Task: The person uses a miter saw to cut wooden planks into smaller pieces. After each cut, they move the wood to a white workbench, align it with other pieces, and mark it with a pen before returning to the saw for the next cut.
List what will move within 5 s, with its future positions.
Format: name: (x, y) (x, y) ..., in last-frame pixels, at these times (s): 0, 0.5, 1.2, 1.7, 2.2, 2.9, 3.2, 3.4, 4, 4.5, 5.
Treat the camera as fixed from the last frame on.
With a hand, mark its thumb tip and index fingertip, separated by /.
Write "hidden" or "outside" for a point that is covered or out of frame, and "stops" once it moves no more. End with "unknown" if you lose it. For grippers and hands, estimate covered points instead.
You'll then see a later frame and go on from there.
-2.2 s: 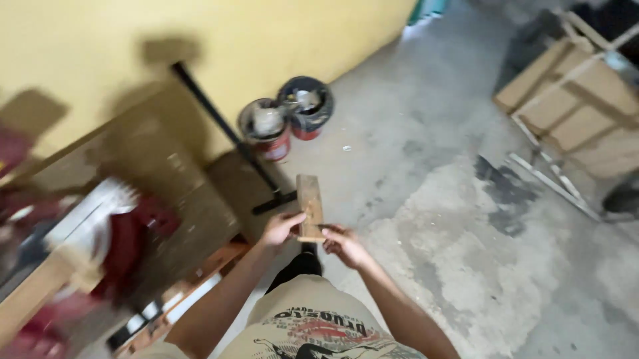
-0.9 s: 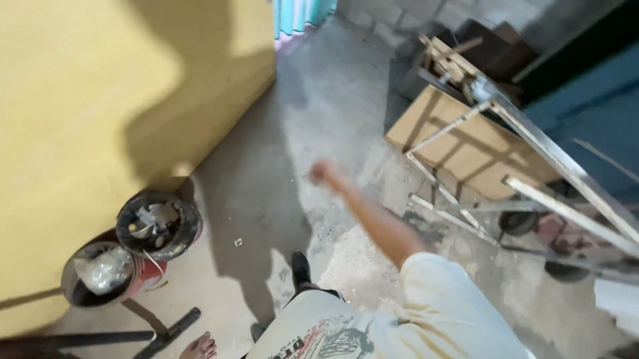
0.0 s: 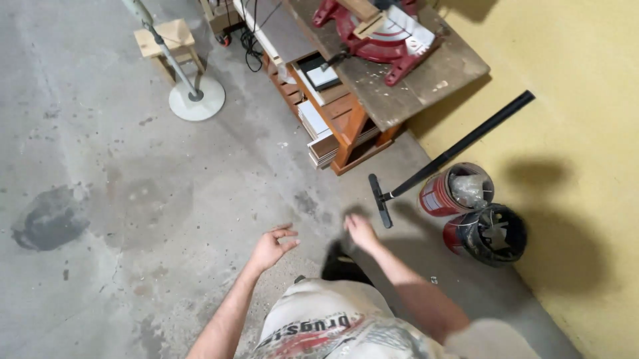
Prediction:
short dark brown plank: (357, 8) outside outside outside outside outside outside outside outside outside outside
left hand: (295, 240)/(294, 239) (218, 134)/(216, 144) (90, 13)/(91, 19) outside outside outside outside outside outside outside outside
right hand: (347, 218)/(346, 226) (354, 13)/(359, 7) outside outside outside outside outside outside outside outside outside

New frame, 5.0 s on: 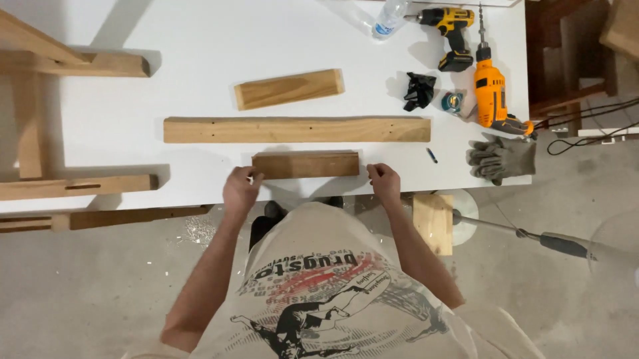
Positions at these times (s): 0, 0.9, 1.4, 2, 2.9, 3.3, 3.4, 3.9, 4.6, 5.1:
short dark brown plank: (306, 165) (305, 165) (304, 165) (304, 160) (287, 119) (290, 160) (292, 158) (292, 157) (280, 130) (271, 130)
left hand: (260, 177)/(254, 173) (253, 172)/(248, 166) (253, 171)/(248, 165) (250, 165)/(245, 159) (232, 123)/(227, 115) (241, 164)/(233, 155) (242, 166)/(233, 157) (244, 163)/(234, 154) (216, 146)/(212, 116) (213, 144)/(208, 119)
right hand: (367, 169)/(370, 171) (357, 169)/(359, 165) (358, 167)/(359, 164) (358, 165)/(361, 160) (339, 121)/(343, 118) (342, 165)/(345, 162) (341, 165)/(345, 162) (342, 165)/(349, 159) (330, 149)/(338, 116) (319, 145)/(320, 114)

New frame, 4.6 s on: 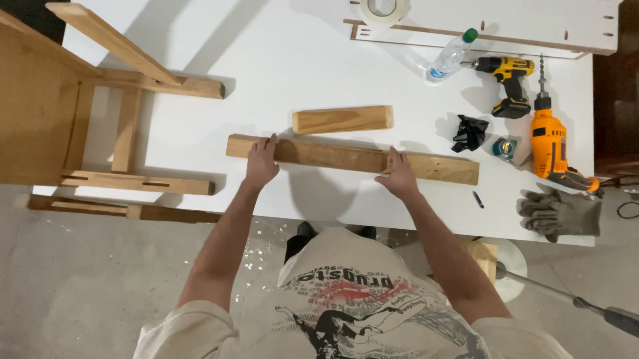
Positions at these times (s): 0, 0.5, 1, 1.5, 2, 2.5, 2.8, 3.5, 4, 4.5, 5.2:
short dark brown plank: (330, 156) (322, 154) (345, 121) (347, 120) (347, 120) hidden hidden hidden hidden hidden hidden
long pale plank with holes: (352, 165) (352, 165) (352, 165) (346, 173) (448, 287) outside outside outside outside outside outside
left hand: (271, 163)/(272, 136) (268, 161)/(267, 139) (292, 195)/(287, 179) (301, 204)/(298, 198) (443, 293)/(441, 276) outside outside outside outside outside outside
right hand: (376, 179)/(388, 149) (366, 174)/(370, 145) (382, 139)/(387, 112) (378, 196)/(384, 171) (435, 342)/(469, 341) outside outside outside outside outside outside

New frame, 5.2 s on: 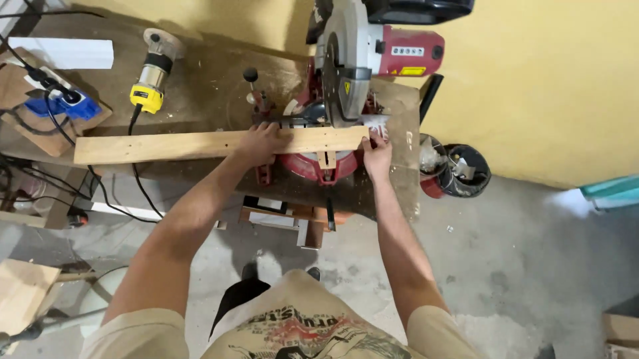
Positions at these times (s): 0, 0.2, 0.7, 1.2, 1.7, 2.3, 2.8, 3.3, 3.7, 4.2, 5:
long pale plank with holes: (222, 145) (219, 142) (211, 135) (196, 130) (191, 132) (192, 133) (191, 133) (189, 132) stops
red and silver miter saw: (344, 85) (344, 85) (344, 85) (373, 107) (370, 129) (367, 127) (361, 126) (356, 129) (352, 129) (349, 125) (326, 82)
left hand: (272, 159)/(284, 143) (275, 151)/(291, 134) (279, 145)/(295, 131) (278, 139)/(297, 127) (284, 141)/(297, 130) (285, 143)/(296, 132) (285, 142)/(294, 132) (286, 141)/(294, 132) (285, 141)/(294, 132) (285, 140)/(293, 132) (277, 139)/(294, 125)
right hand: (365, 137)/(370, 131) (364, 133)/(370, 128) (414, 65)/(448, 38) (375, 58)/(377, 37) (380, 138)/(394, 125) (381, 139)/(391, 125) (375, 137)/(388, 127) (376, 153)/(385, 139) (374, 158)/(380, 145) (376, 165)/(380, 149) (380, 43)/(388, 17)

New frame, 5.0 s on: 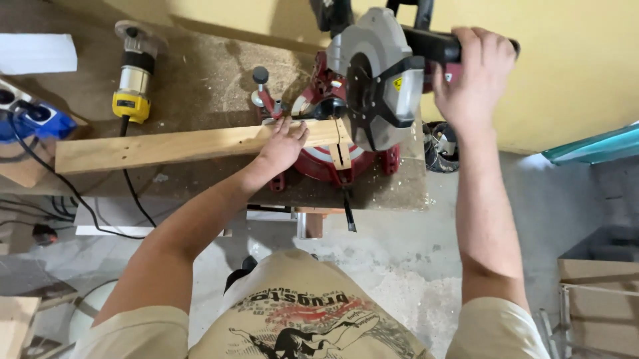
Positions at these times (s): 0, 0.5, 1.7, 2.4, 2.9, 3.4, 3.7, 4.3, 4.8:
long pale plank with holes: (198, 145) (210, 145) (361, 152) (374, 147) (382, 144) (329, 146) (322, 161) outside outside
small pale wood offcut: (346, 130) (346, 130) (432, 234) hidden hidden hidden hidden hidden hidden
left hand: (294, 146)/(309, 130) (296, 144)/(307, 133) (420, 178)/(438, 163) (449, 205)/(456, 193) (406, 180)/(408, 166) (318, 162)/(316, 136) (300, 176)/(304, 147) outside outside
right hand: (441, 60)/(457, 36) (403, 130)/(404, 130) (462, 250)/(458, 251) outside (431, 223)/(428, 224) (417, 139)/(420, 142) (418, 138)/(418, 141) (254, 244)/(246, 234) outside

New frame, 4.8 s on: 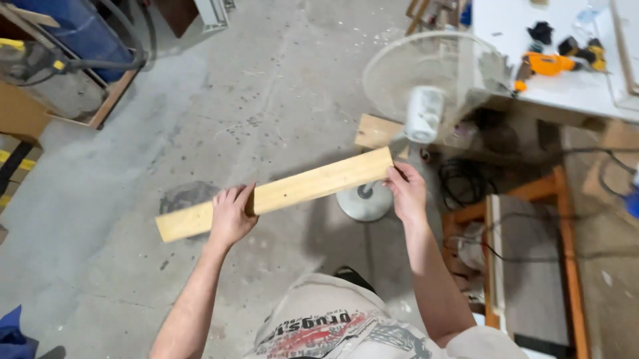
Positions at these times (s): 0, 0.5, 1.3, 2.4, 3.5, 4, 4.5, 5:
short dark brown plank: hidden hidden outside outside outside outside (488, 2) outside
long pale plank with holes: (277, 194) (237, 92) outside outside outside outside stops
left hand: (254, 219)/(253, 187) (220, 128)/(228, 113) outside outside outside outside outside outside
right hand: (390, 170)/(392, 164) (276, 25)/(280, 17) outside outside outside outside outside outside

